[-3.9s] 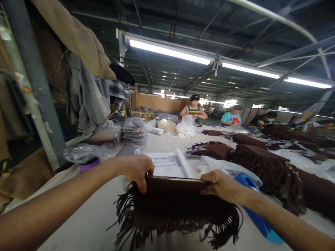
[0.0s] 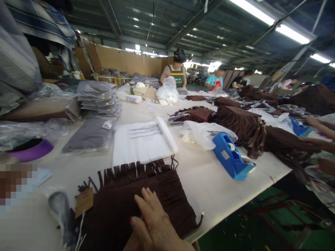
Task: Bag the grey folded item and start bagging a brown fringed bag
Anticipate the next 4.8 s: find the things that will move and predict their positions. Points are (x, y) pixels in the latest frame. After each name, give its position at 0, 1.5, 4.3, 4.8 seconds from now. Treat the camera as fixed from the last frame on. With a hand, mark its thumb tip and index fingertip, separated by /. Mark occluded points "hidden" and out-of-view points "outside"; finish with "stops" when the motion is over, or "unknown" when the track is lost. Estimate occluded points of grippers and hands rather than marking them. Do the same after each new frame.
brown fringed suede bag: (135, 206) (134, 209) (116, 209) (125, 198)
left hand: (162, 227)/(172, 215) (9, 248)/(19, 238) outside/(89, 249) (64, 215)/(89, 199)
right hand: (137, 220)/(137, 198) (164, 200)/(162, 183) unknown

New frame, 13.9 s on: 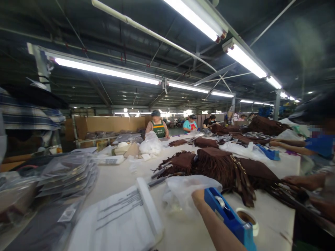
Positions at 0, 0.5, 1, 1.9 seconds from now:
small translucent white wrapping sheet: hidden (213, 213) outside outside

